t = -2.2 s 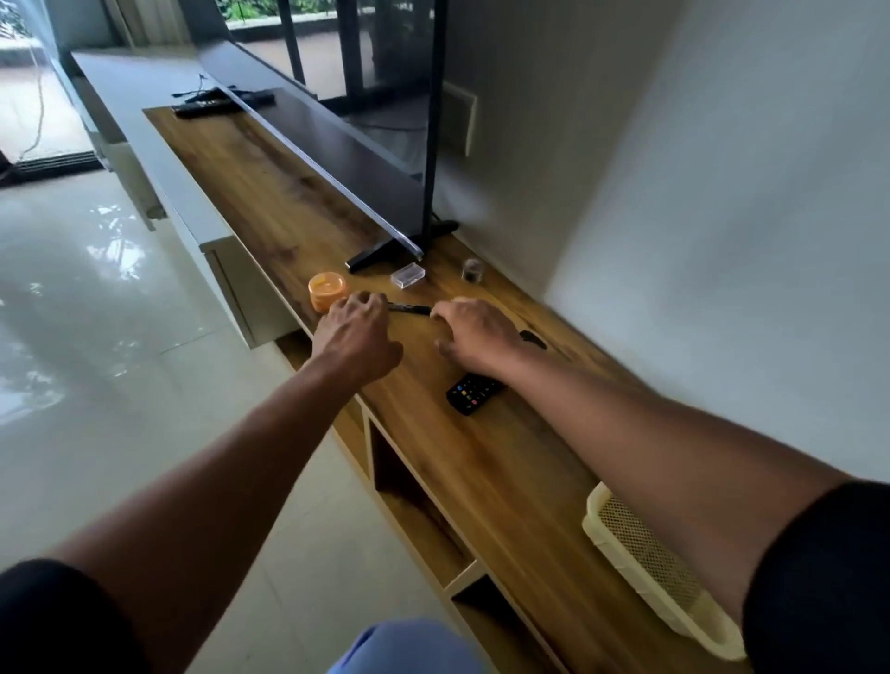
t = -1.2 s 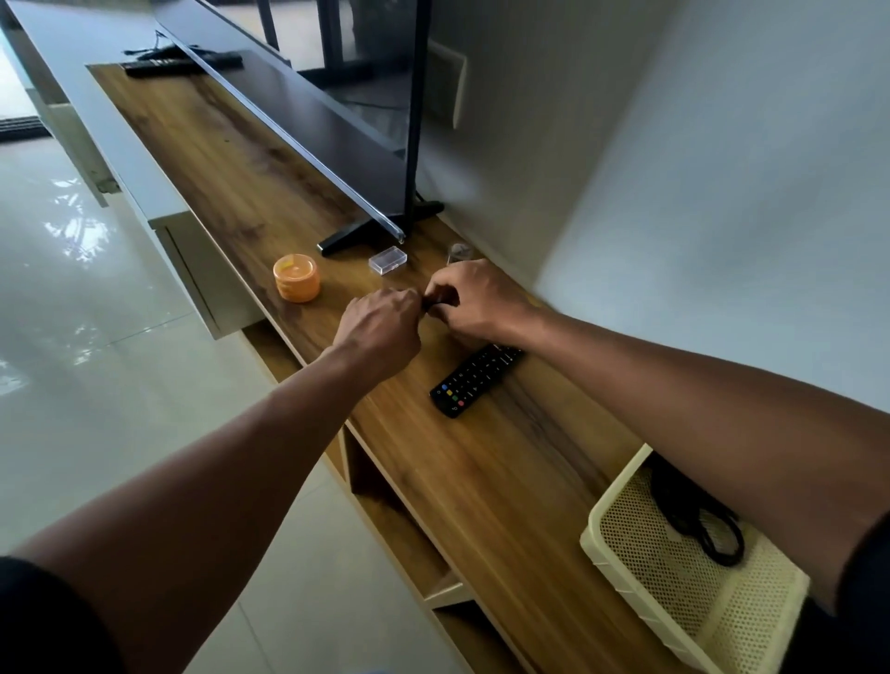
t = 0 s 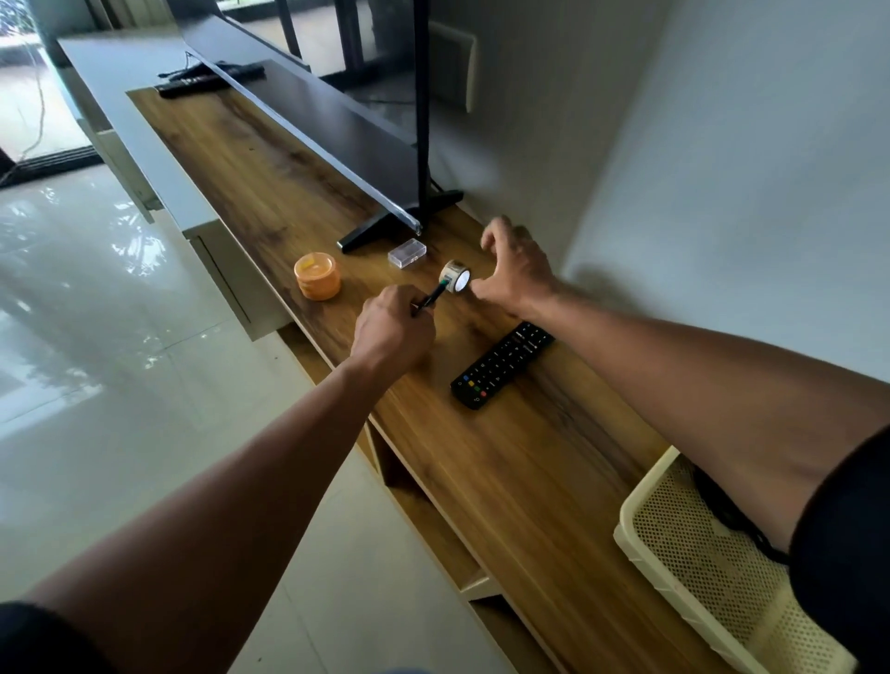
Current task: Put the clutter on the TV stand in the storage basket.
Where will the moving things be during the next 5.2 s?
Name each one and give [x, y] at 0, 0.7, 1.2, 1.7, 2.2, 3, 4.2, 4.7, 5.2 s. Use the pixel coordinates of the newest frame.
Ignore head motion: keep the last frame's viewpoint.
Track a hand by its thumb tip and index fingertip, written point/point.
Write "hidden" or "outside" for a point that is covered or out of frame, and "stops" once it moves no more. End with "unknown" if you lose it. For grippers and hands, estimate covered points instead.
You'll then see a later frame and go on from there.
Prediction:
black pen with green tip: [430, 297] [477, 299] [638, 440] [721, 483] [677, 464] [715, 484] [659, 544] [665, 548] [665, 548]
small tape roll: [455, 277] [515, 317] [707, 455] [752, 525] [671, 479] [661, 482] stops
left hand: [425, 305]/[430, 303] [482, 311]/[494, 320] [658, 454]/[662, 465] [748, 513]/[744, 503] [705, 490]/[706, 478] [736, 443]/[718, 423] [627, 478]/[646, 466] [615, 448]/[629, 450] [415, 360]/[391, 305]
right hand: [476, 286]/[485, 252] [502, 334]/[507, 293] [688, 474]/[700, 429] [742, 538]/[754, 524] [687, 512]/[681, 482] [723, 518]/[738, 501] [695, 567]/[690, 556] [686, 470]/[703, 481] [431, 328]/[429, 289]

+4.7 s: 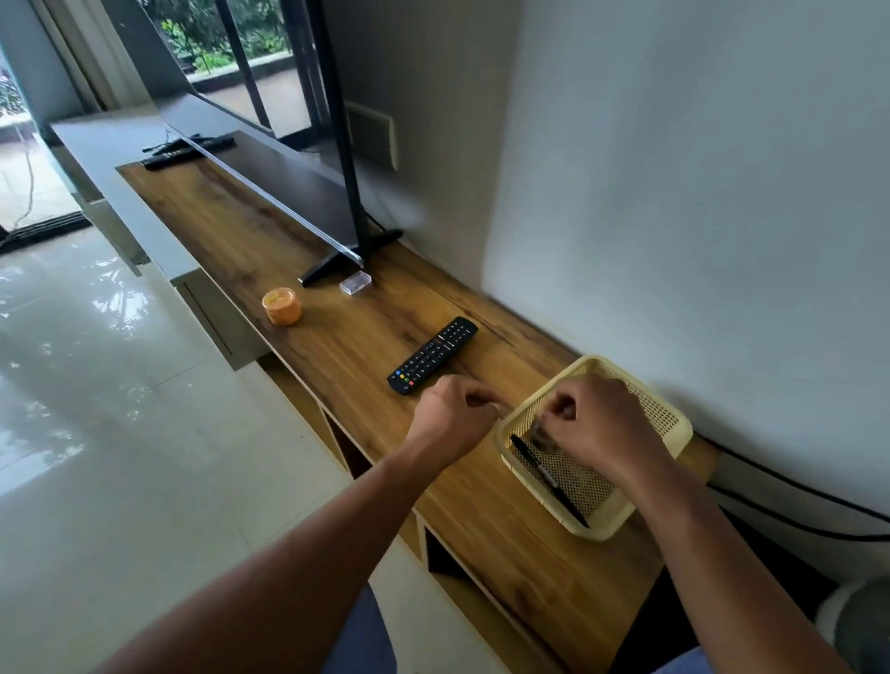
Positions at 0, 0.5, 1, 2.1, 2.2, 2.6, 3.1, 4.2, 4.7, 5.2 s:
small clear plastic box: [356, 282] [356, 282] [356, 282] [299, 360] [293, 368] [293, 369] [422, 351] [544, 434] [555, 430] [544, 449]
small orange jar: [282, 306] [282, 306] [282, 306] [282, 306] [280, 306] [301, 306] [461, 307] [600, 464] [621, 480] [621, 480]
left hand: [494, 405]/[504, 405] [358, 361]/[339, 322] [361, 381]/[344, 344] [287, 348]/[284, 335] [282, 356]/[281, 341] [284, 367]/[289, 345] [418, 368]/[426, 333] [558, 418]/[560, 411] [559, 415]/[555, 411] [527, 431]/[544, 420]
right hand: [536, 411]/[548, 418] [369, 335]/[366, 306] [340, 301]/[335, 277] [307, 320]/[287, 286] [287, 323]/[268, 282] [297, 323]/[286, 290] [449, 333]/[452, 284] [579, 464]/[595, 425] [563, 432]/[575, 393] [541, 442]/[557, 423]

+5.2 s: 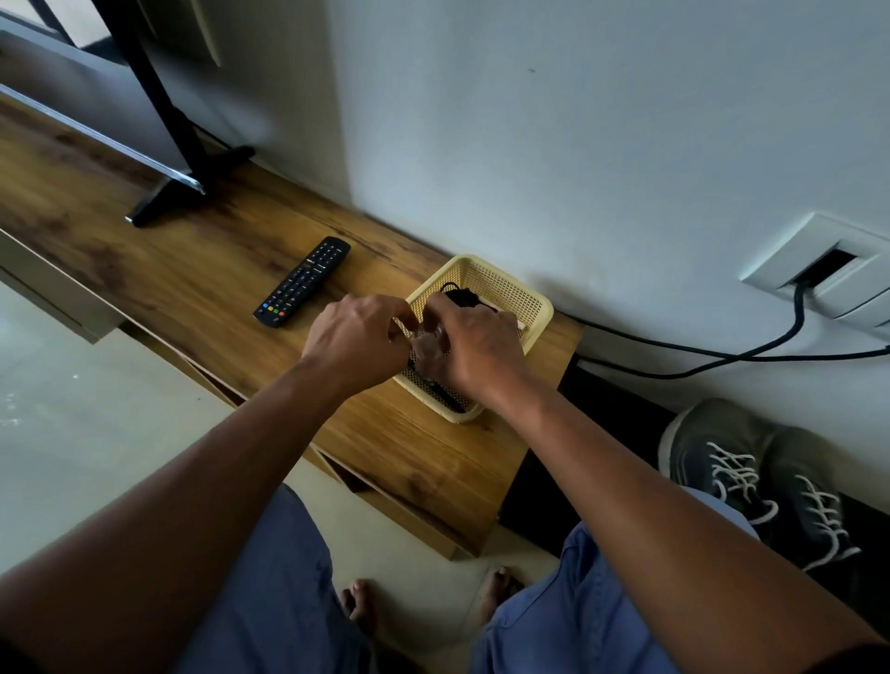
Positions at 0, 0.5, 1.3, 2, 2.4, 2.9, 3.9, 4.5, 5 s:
small clear plastic box: [426, 353] [419, 351] [426, 349] [429, 371] [429, 371] [429, 371] hidden hidden hidden
black remote with colored buttons: [302, 281] [302, 281] [302, 281] [302, 281] [302, 281] [302, 281] [310, 259] [458, 288] [477, 330]
left hand: [398, 336]/[416, 324] [398, 351]/[417, 334] [398, 336]/[411, 336] [529, 273]/[530, 240] [432, 314]/[426, 285] [361, 301]/[361, 296] [310, 282]/[298, 250] [458, 322]/[441, 272] [445, 366]/[450, 307]
right hand: [414, 345]/[428, 324] [417, 357]/[424, 349] [417, 359]/[422, 353] [532, 272]/[545, 244] [470, 309]/[470, 293] [421, 320]/[424, 315] [403, 291]/[400, 274] [486, 254]/[488, 266] [500, 302]/[516, 309]

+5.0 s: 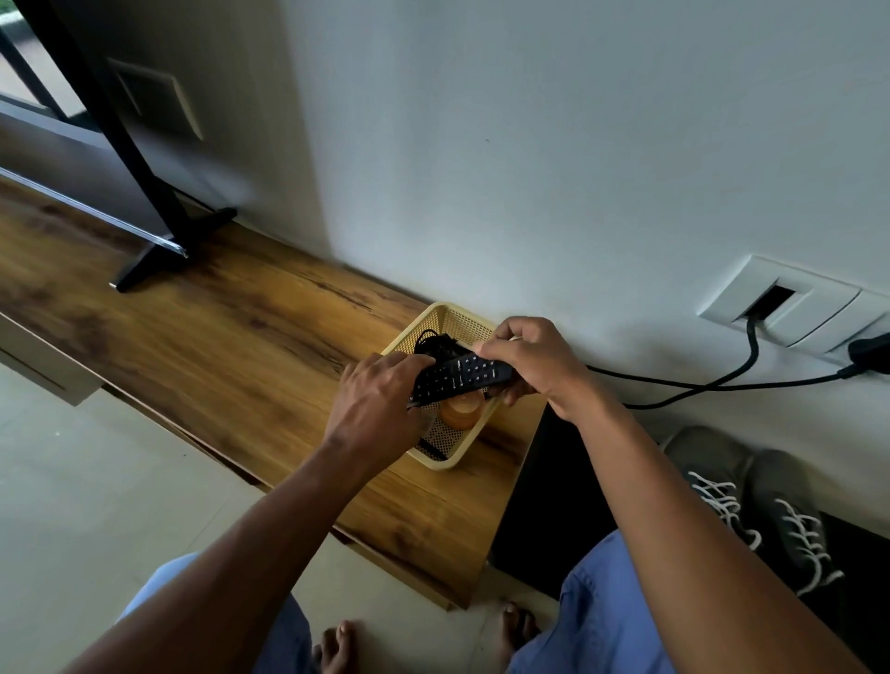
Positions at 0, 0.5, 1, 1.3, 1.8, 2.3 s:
black remote with colored buttons: [456, 377] [445, 421] [431, 420] [436, 389] [430, 375] [434, 375]
left hand: [426, 414]/[428, 356] [412, 417]/[434, 394] [403, 419]/[426, 399] [423, 420]/[431, 375] [433, 400]/[408, 392] [441, 406]/[409, 392]
right hand: [475, 350]/[492, 355] [466, 412]/[466, 404] [423, 450]/[435, 400] [448, 405]/[439, 365] [446, 369]/[430, 335] [457, 368]/[447, 350]

